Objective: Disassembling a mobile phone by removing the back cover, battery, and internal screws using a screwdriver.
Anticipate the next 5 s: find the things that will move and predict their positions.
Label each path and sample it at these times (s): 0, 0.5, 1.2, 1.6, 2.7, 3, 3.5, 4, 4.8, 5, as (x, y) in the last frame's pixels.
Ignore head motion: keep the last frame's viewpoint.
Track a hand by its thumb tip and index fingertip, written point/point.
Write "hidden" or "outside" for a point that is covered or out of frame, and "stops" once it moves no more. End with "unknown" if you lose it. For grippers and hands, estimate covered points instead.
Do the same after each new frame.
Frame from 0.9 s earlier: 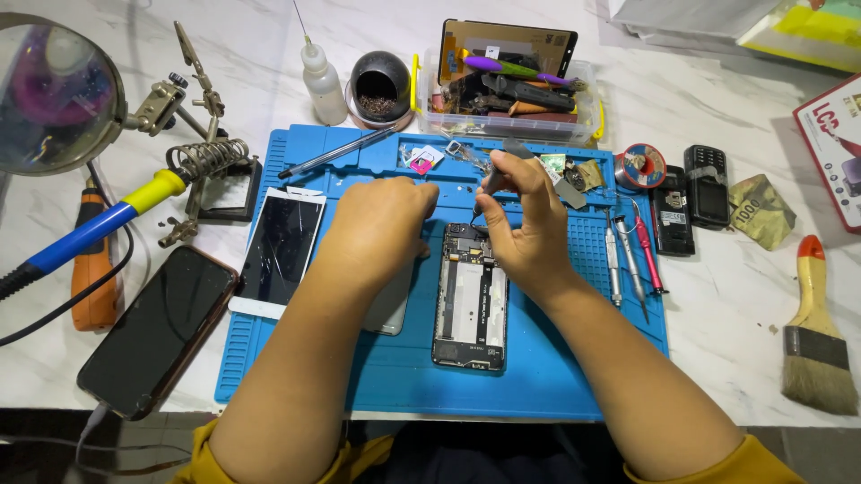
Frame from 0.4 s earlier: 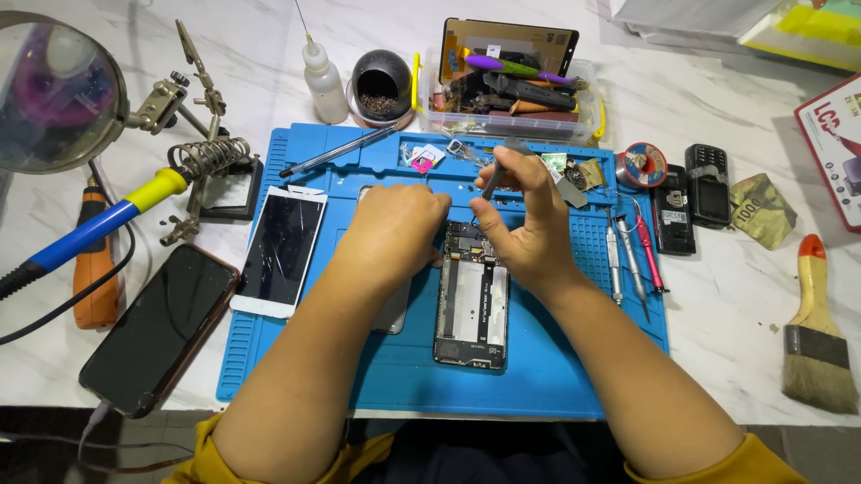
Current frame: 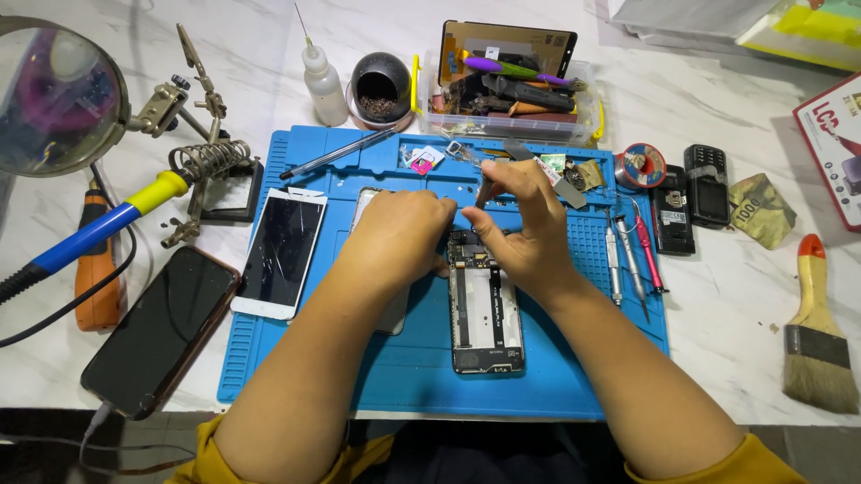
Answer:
small dark precision screwdriver: (483, 192) (491, 189) (498, 186) (503, 190) (488, 202) (490, 213) (488, 202) (486, 208) (486, 215) (490, 203)
left hand: (440, 270)/(436, 223) (446, 236)/(449, 212) (459, 231)/(463, 216) (457, 232)/(461, 219) (455, 232)/(459, 218) (454, 229)/(460, 217) (448, 228)/(454, 213) (405, 226)/(415, 217) (428, 210)/(438, 201) (437, 214)/(445, 205)
right hand: (471, 205)/(489, 160) (494, 196)/(501, 151) (500, 192)/(517, 146) (504, 194)/(517, 147) (481, 203)/(490, 167) (483, 213)/(478, 181) (475, 209)/(484, 168) (483, 202)/(481, 170) (478, 211)/(481, 183) (475, 210)/(490, 175)

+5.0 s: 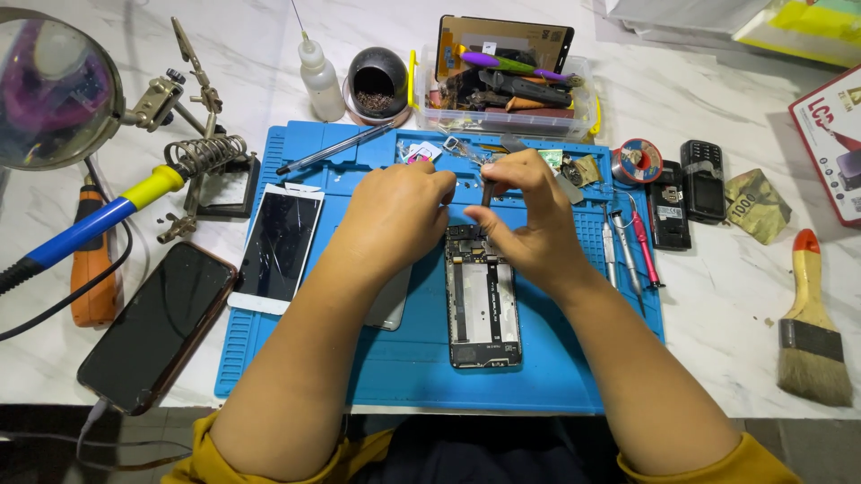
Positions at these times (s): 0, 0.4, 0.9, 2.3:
left hand: (435, 208)/(442, 199) (445, 214)/(456, 202) (447, 213)/(457, 201) (452, 201)/(459, 187)
right hand: (473, 204)/(488, 168) (475, 200)/(499, 164) (495, 190)/(501, 163) (484, 192)/(513, 170)

